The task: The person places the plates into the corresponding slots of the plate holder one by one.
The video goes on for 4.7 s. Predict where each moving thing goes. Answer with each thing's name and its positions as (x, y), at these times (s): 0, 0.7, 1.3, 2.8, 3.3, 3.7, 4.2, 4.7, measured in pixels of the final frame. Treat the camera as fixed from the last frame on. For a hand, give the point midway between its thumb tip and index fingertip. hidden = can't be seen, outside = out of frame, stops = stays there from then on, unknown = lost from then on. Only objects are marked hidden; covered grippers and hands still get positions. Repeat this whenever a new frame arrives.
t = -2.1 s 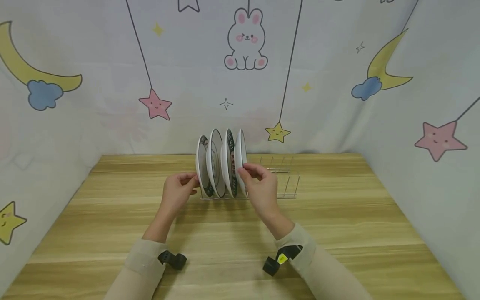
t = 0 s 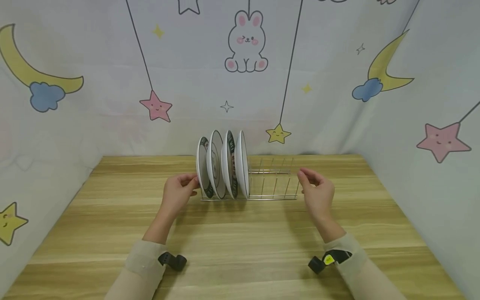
white plate with cloud emblem: (242, 164) (242, 164) (242, 164) (238, 167) (236, 168) (233, 169) (229, 169) (225, 169)
metal wire plate rack: (250, 183) (250, 183) (251, 183) (248, 188) (245, 190) (243, 190) (240, 191) (236, 192)
left hand: (197, 178) (197, 178) (197, 178) (191, 193) (198, 203) (206, 206) (218, 204) (227, 203)
right hand: (294, 170) (296, 176) (293, 177) (289, 185) (286, 188) (284, 190) (279, 192) (274, 195)

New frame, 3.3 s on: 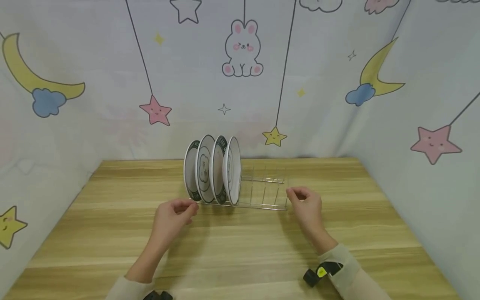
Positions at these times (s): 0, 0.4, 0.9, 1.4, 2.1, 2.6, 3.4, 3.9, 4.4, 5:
white plate with cloud emblem: (233, 170) (230, 171) (226, 171) (222, 171) (215, 170) (209, 172) (206, 172) stops
metal wire plate rack: (241, 190) (239, 191) (236, 191) (232, 192) (228, 193) (223, 195) (220, 197) stops
left hand: (195, 204) (202, 207) (214, 205) (224, 204) (231, 201) (231, 199) (231, 199) (230, 199) stops
right hand: (282, 189) (280, 191) (275, 194) (270, 197) (262, 201) (254, 207) (249, 211) (260, 199) (261, 186) (258, 188)

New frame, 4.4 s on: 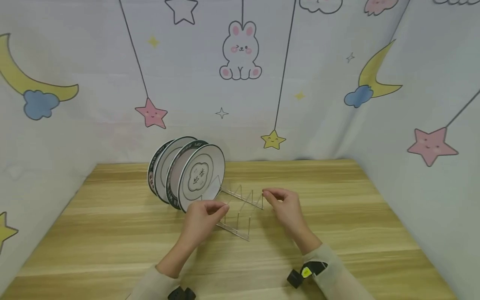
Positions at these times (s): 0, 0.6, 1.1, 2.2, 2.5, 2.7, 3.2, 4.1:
white plate with cloud emblem: (201, 178) (201, 178) (202, 177) (221, 172) (228, 173) (232, 172) (238, 174) (240, 176)
metal wire plate rack: (215, 203) (214, 204) (215, 205) (230, 205) (233, 205) (235, 206) (239, 207) (241, 209)
right hand: (259, 191) (256, 193) (256, 198) (257, 218) (255, 224) (255, 228) (253, 234) (255, 236)

